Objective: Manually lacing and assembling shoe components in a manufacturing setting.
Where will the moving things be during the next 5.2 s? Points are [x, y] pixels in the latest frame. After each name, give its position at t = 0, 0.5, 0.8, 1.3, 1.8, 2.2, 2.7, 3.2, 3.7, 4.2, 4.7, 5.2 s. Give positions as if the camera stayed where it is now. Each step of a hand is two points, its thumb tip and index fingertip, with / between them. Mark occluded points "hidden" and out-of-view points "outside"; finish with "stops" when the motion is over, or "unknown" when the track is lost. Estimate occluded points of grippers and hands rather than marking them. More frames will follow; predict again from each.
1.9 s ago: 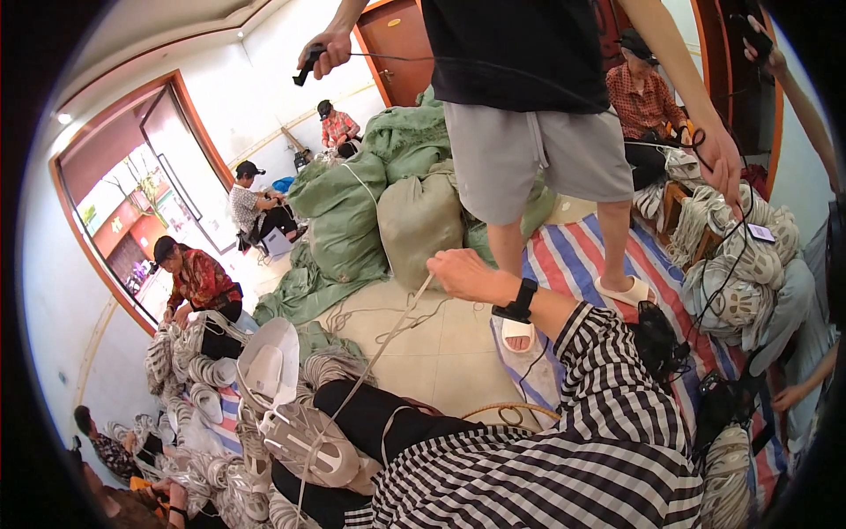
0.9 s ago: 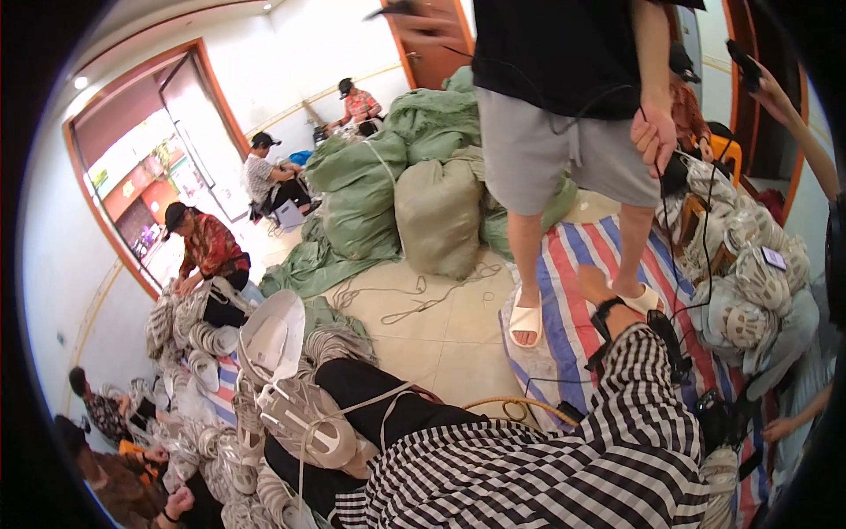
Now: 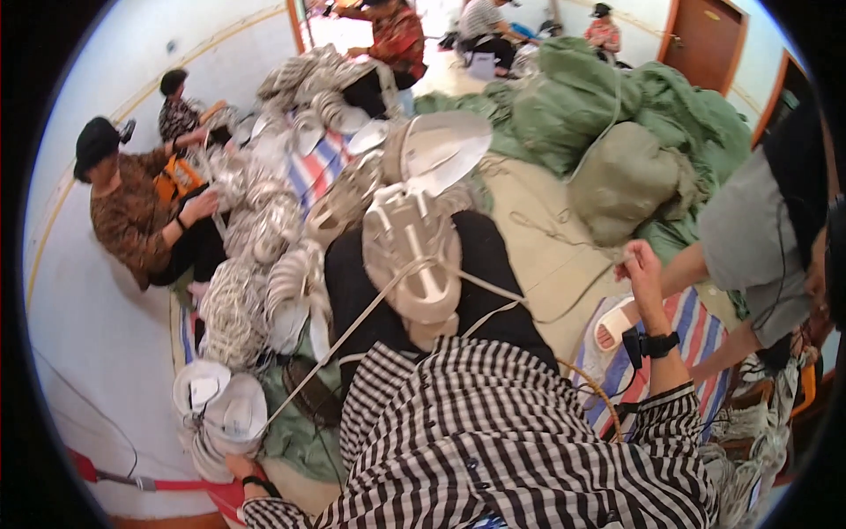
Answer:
flat beige shoelace: [426, 262] [424, 263] [423, 264] [416, 265] [416, 266] [419, 265] [419, 265] [417, 266] [414, 264] [397, 280] [393, 256] [388, 253]
beige sneaker upper: [415, 255] [415, 255] [415, 255] [415, 255] [415, 255] [415, 255] [415, 255] [409, 259] [407, 256] [398, 271] [395, 248] [391, 243]
left hand: [244, 449]/[246, 453] [254, 472]/[257, 476] [240, 422]/[243, 424] [314, 287]/[313, 280] [370, 268]/[375, 268] [381, 270]/[385, 268] [385, 273]/[386, 269] [387, 276]/[389, 263] [384, 270]/[393, 255] [377, 273]/[386, 264] [370, 253]/[379, 242] [364, 256]/[368, 246]
right hand: [626, 256]/[623, 255] [487, 234]/[481, 231] [448, 252]/[446, 249] [454, 250]/[449, 248] [442, 255]/[442, 251] [443, 248]/[445, 248] [441, 252]/[446, 251] [439, 250]/[440, 247] [434, 254]/[440, 255] [421, 266]/[420, 261] [415, 243]/[414, 242] [413, 242]/[414, 241]

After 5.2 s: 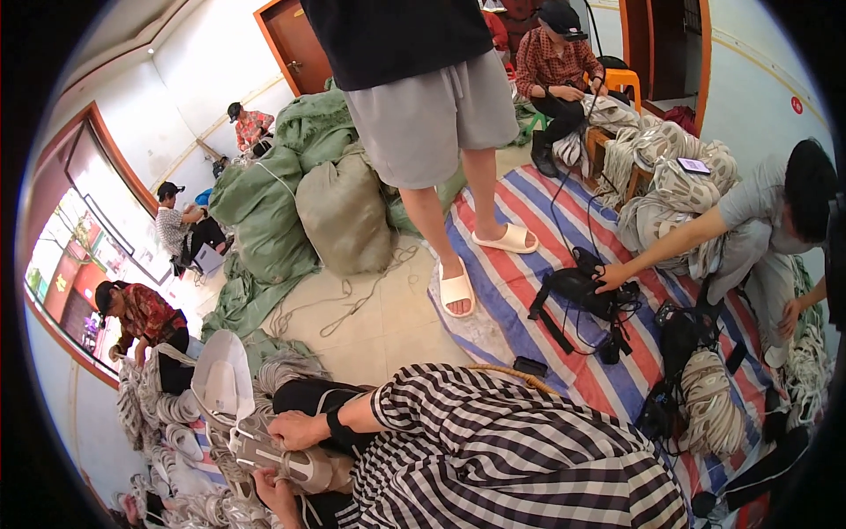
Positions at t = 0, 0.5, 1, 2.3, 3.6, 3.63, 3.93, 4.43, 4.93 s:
flat beige shoelace: [284, 463] [287, 465] [287, 466] [289, 464] [293, 452] [294, 451] [295, 444] [289, 448] [289, 459]
left hand: [280, 479]/[273, 471] [282, 478]/[276, 472] [280, 478]/[275, 476] [274, 471]/[264, 462] [295, 466]/[289, 468] [295, 465]/[289, 467] [292, 459]/[285, 460] [282, 460]/[280, 463] [284, 466]/[284, 466]
right hand: [283, 442]/[283, 440] [284, 444]/[283, 442] [284, 445]/[285, 443] [280, 443]/[274, 446] [283, 432]/[283, 428] [284, 431]/[283, 428] [286, 430]/[287, 424] [255, 446]/[259, 440] [256, 454]/[257, 448]

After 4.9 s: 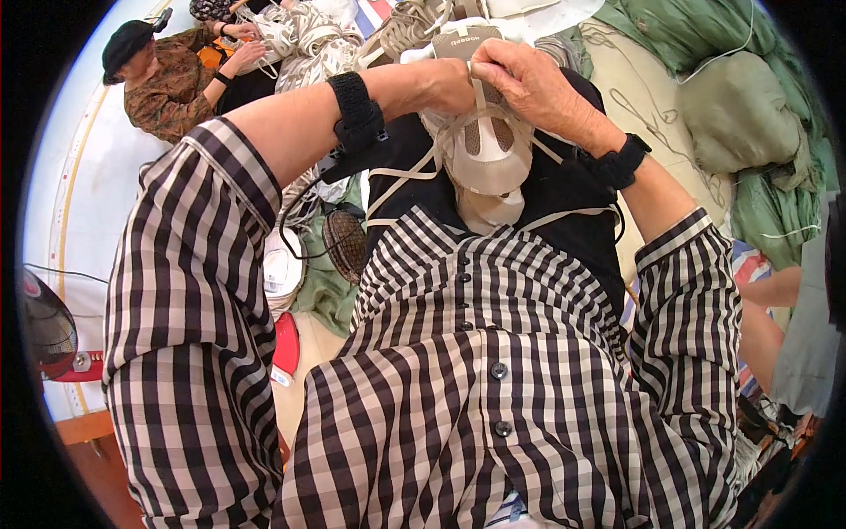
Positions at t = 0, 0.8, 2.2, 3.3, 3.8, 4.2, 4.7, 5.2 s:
flat beige shoelace: [481, 114] [489, 114] [494, 120] [485, 122] [481, 111] [458, 112] [470, 121] [477, 120]
left hand: [463, 106]/[459, 103] [479, 61]/[486, 68] [490, 79]/[498, 77] unknown
right hand: [475, 66]/[481, 65] [485, 68]/[488, 65] [492, 60]/[487, 52] [478, 72]/[462, 54] outside [463, 61]/[458, 94] [440, 71]/[448, 100] [389, 47]/[416, 61]

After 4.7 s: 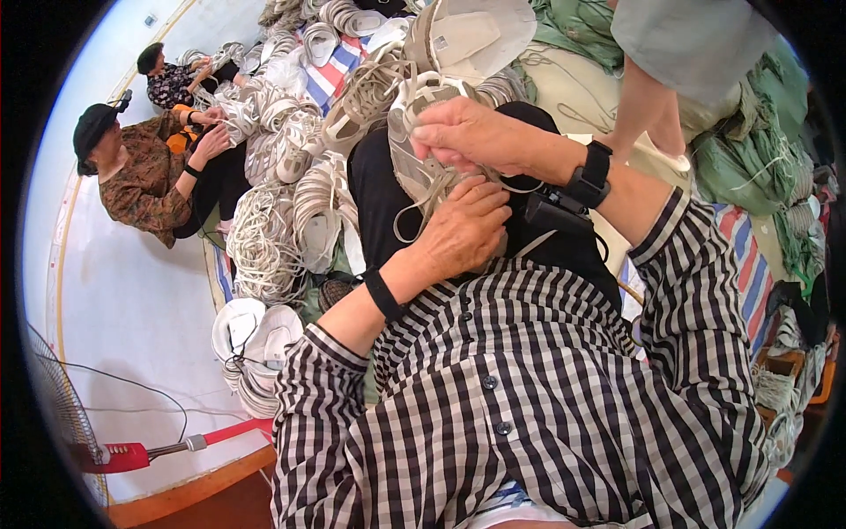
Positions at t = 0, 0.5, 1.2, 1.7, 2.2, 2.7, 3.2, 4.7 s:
flat beige shoelace: [447, 176] [454, 177] [464, 175] [451, 149] [438, 144] [461, 153] [467, 172] [472, 166]
beige sneaker upper: [440, 168] [451, 166] [457, 157] [454, 159] [457, 157] [457, 161] [457, 161] [463, 157]
left hand: [497, 229]/[510, 211] [498, 235]/[513, 218] [499, 237]/[516, 222] [490, 208]/[500, 199] [496, 207]/[502, 203] [456, 117]/[461, 107] [317, 93]/[336, 91] [480, 241]/[498, 220]
right hand: [411, 136]/[424, 161] [365, 125]/[391, 132] outside/[367, 12] unknown

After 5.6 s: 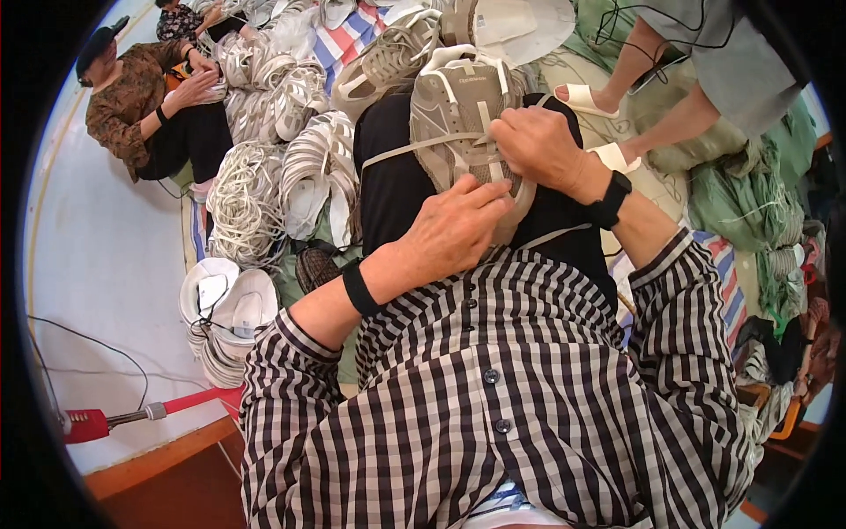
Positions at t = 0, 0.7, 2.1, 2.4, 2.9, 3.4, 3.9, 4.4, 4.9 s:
left hand: [485, 223]/[510, 205] [418, 150]/[422, 141] [372, 154]/[376, 150] [334, 158]/[337, 154] [340, 136]/[343, 134] [333, 126]/[338, 110] [480, 215]/[502, 184] [479, 218]/[498, 190] [480, 209]/[497, 186]
right hand: [505, 140]/[502, 133] [522, 127]/[519, 113] [543, 122]/[555, 133] [550, 120]/[563, 133] [561, 115]/[555, 102] [544, 129]/[542, 115] [511, 140]/[508, 132] [507, 150]/[511, 141] [515, 152]/[519, 144]

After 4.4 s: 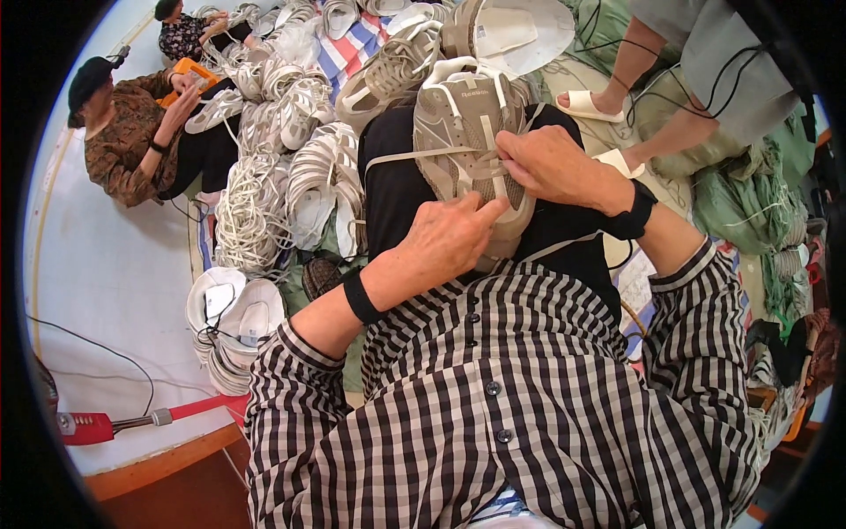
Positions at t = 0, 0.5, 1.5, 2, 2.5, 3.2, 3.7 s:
left hand: [482, 230]/[500, 202] [483, 222]/[500, 199] [469, 169]/[470, 155] [442, 153]/[442, 136] [466, 153]/[470, 137] [474, 164]/[469, 154] [472, 163]/[467, 156]
right hand: [510, 162]/[514, 153] [518, 164]/[521, 155] [525, 162]/[534, 156] [538, 122]/[533, 119] [517, 139]/[510, 132] [511, 138]/[507, 132] [507, 137]/[504, 132]

